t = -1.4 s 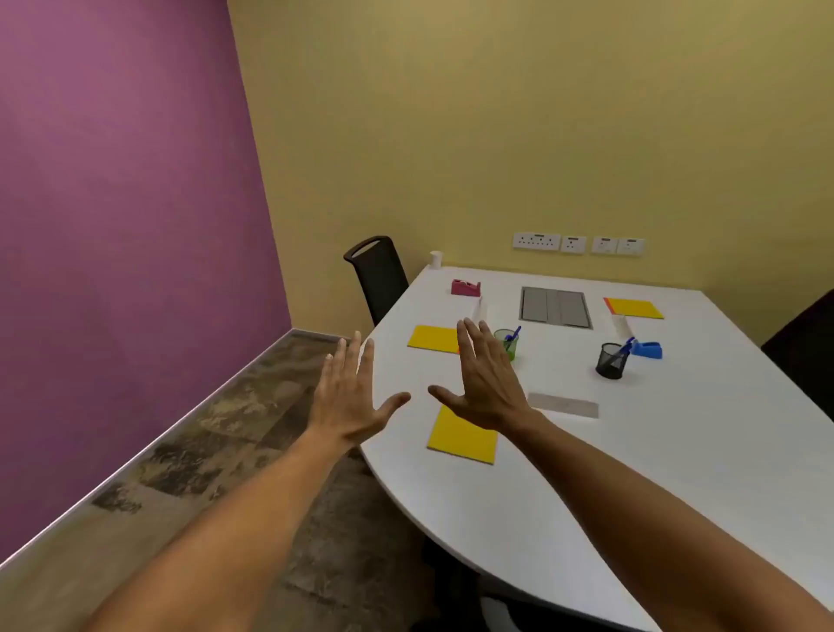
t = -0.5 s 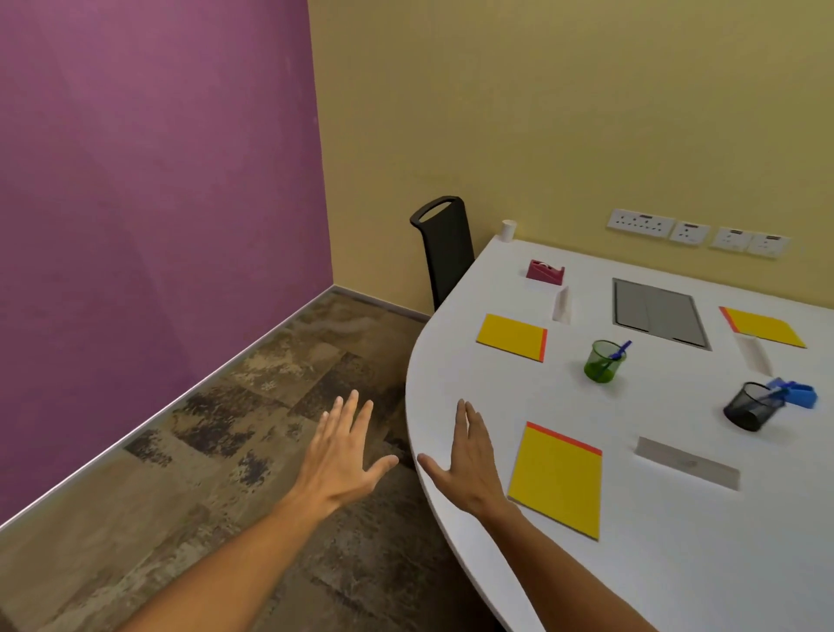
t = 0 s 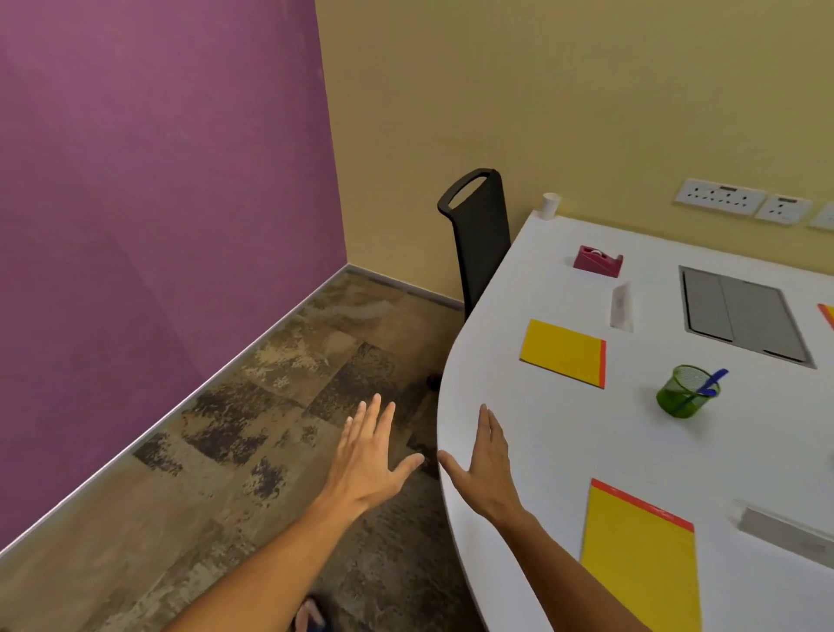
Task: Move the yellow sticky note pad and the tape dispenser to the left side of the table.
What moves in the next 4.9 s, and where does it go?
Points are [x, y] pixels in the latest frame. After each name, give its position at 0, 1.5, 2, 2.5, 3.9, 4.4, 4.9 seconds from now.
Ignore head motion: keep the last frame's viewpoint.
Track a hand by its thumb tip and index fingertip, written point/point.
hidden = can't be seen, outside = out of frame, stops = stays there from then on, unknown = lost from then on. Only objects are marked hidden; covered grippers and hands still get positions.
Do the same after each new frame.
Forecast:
pink tape dispenser: [598, 262] [598, 262] [598, 262] [598, 262] [616, 262] [630, 248] [638, 249]
yellow pad with red spine: [564, 353] [564, 353] [564, 353] [557, 361] [579, 345] [625, 311] [642, 304]
left hand: [420, 452]/[387, 397] [514, 285]/[524, 266] [574, 272]/[589, 258] [593, 270]/[608, 253] [606, 255]/[619, 256] [623, 237]/[638, 242] [635, 239]/[646, 244]
right hand: [437, 448]/[482, 404] [518, 298]/[556, 304] [552, 330]/[592, 348] [565, 347]/[608, 357] [606, 333]/[616, 359] [641, 311]/[655, 307] [658, 303]/[673, 303]

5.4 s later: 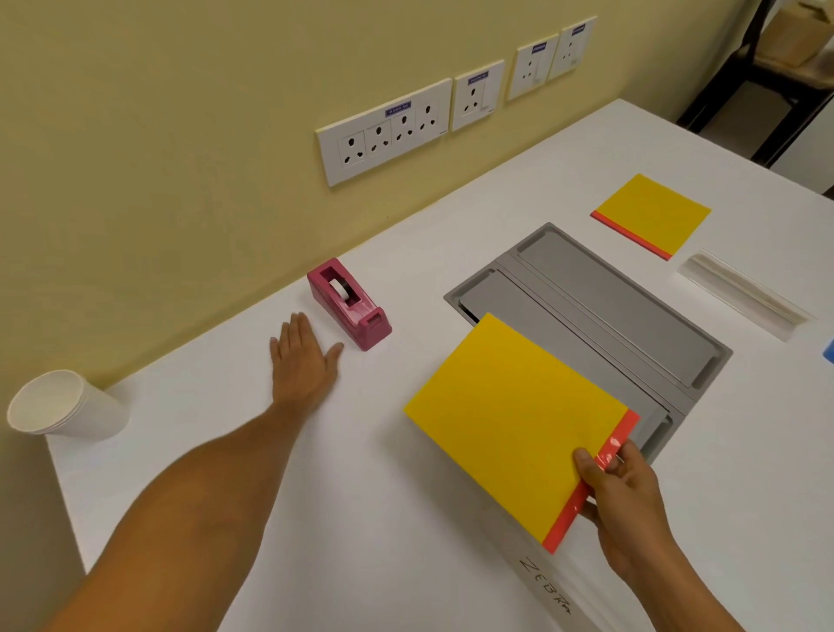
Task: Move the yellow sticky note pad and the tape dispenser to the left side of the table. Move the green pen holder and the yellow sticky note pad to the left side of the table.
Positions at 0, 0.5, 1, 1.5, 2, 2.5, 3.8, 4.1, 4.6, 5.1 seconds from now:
yellow pad with red spine: [520, 427] [494, 316] [468, 271] [431, 247] [447, 256] [444, 248] stops
left hand: [337, 345]/[301, 318] [354, 351]/[303, 323] [353, 349]/[305, 322] [353, 348]/[304, 320] [352, 348]/[304, 321] [353, 349]/[305, 321] [379, 425]/[331, 383] [491, 510]/[439, 425] outside outside
right hand: [580, 452]/[589, 423] [526, 341]/[534, 331] [480, 303]/[490, 289] [446, 280]/[443, 285] [435, 290]/[430, 295] [440, 288]/[444, 289] [574, 503]/[588, 465] outside/[719, 592] outside outside

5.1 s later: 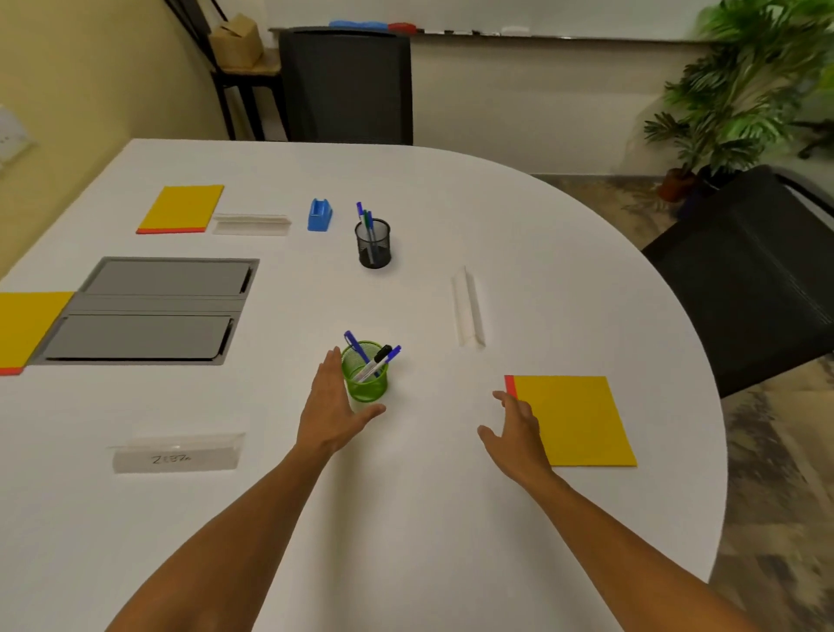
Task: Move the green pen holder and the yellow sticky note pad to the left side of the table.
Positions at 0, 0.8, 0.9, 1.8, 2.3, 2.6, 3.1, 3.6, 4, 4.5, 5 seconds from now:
yellow pad with red spine: [572, 420] [565, 425] [565, 426] [560, 464] [543, 477] [486, 462] [309, 397] [187, 350] [144, 324] [127, 314] [99, 320]
green mesh pen holder with pens: [366, 371] [366, 369] [366, 371] [348, 403] [321, 422] [265, 435] [59, 458] outside outside outside outside
left hand: [386, 406]/[334, 351] [388, 382]/[340, 345] [389, 382]/[342, 347] [371, 415]/[316, 375] [348, 435]/[283, 394] [291, 444]/[218, 407] [98, 458]/outside [9, 429]/outside [12, 391]/outside [5, 371]/outside outside
right hand: [481, 427]/[497, 396] [540, 432]/[539, 370] [539, 432]/[537, 370] [533, 436]/[540, 408] [522, 442]/[520, 413] [476, 421]/[468, 405] [337, 369]/[334, 351] [208, 340]/[214, 318] [164, 311]/[174, 295] [149, 303]/[152, 289] [127, 304]/[130, 290]

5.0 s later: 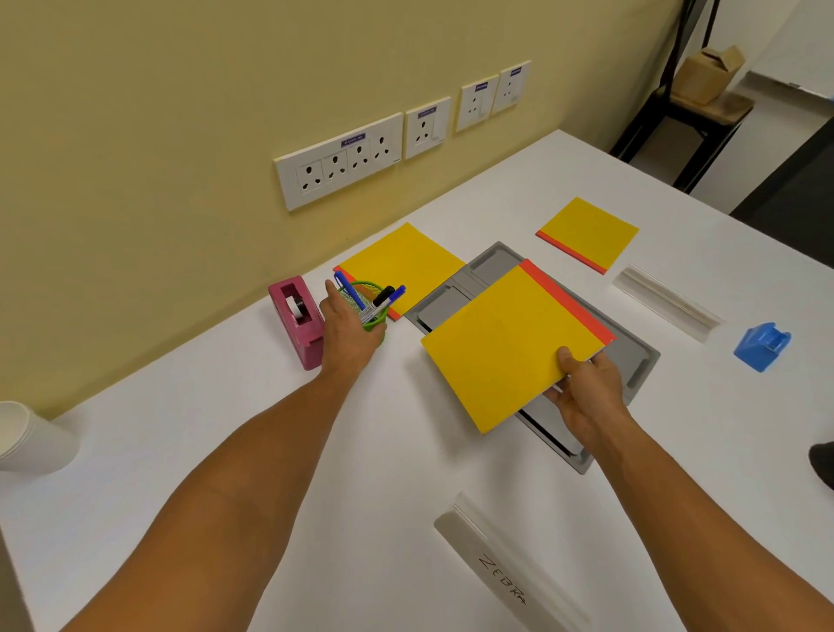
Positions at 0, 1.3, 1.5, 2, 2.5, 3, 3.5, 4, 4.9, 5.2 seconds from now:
yellow pad with red spine: [515, 343] [478, 319] [456, 302] [421, 274] [406, 263] stops
left hand: [387, 323]/[329, 285] [442, 339]/[439, 343] [436, 326]/[434, 324] [417, 306]/[401, 300] [404, 296]/[396, 294] [435, 307]/[400, 286] [463, 318]/[422, 292] [417, 345]/[391, 348] [360, 353]/[302, 366] [353, 357]/[310, 357]
right hand: [560, 352]/[565, 335] [561, 373]/[584, 342] [536, 432]/[565, 406] [523, 421]/[551, 391] stops

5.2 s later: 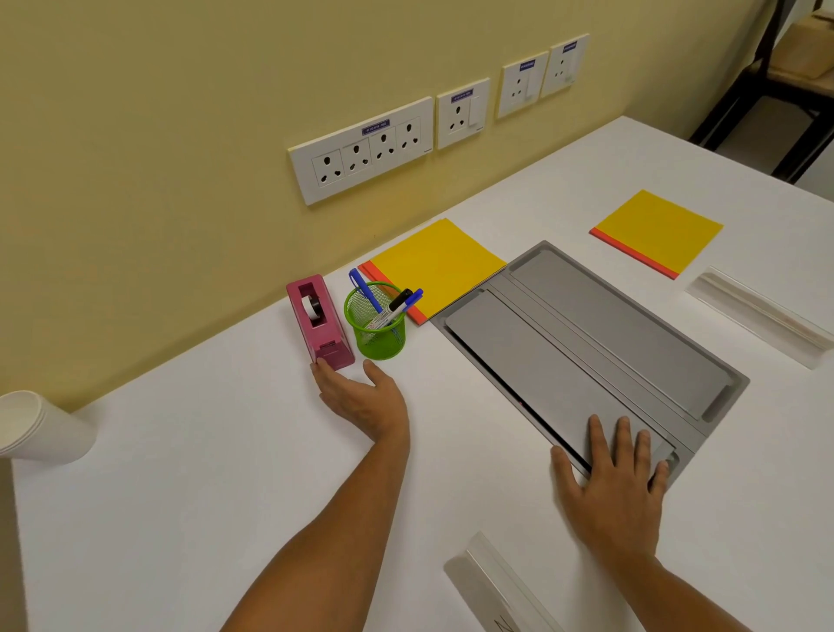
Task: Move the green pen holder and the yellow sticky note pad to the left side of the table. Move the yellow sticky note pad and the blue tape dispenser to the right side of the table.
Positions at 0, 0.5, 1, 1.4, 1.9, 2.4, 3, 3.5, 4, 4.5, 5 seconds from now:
left hand: [369, 364]/[322, 362] [385, 347]/[328, 333] [399, 329]/[354, 316] [388, 342]/[339, 322] [416, 375]/[366, 344] [615, 590]/[558, 478] unknown
right hand: [563, 452]/[599, 419] [563, 452]/[599, 419] [562, 451]/[599, 418] [564, 451]/[599, 419] [558, 451]/[596, 416] outside/[791, 622] unknown

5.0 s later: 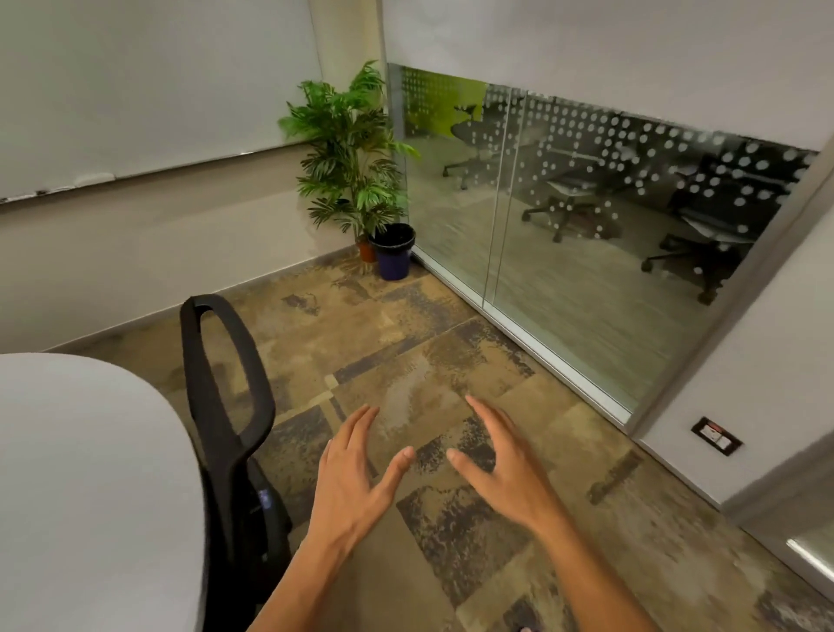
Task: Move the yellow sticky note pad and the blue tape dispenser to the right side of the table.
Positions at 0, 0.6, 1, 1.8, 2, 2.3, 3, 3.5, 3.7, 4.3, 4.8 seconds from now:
left hand: [413, 438]/[381, 396] [387, 288]/[348, 278] [309, 245]/[274, 242] [160, 225]/[120, 236] [109, 234]/[64, 250] [19, 249]/outside outside outside outside outside outside
right hand: [450, 441]/[468, 382] [406, 291]/[403, 259] [321, 238]/[318, 220] [165, 210]/[140, 198] [121, 223]/[91, 207] [30, 236]/outside outside outside outside outside outside

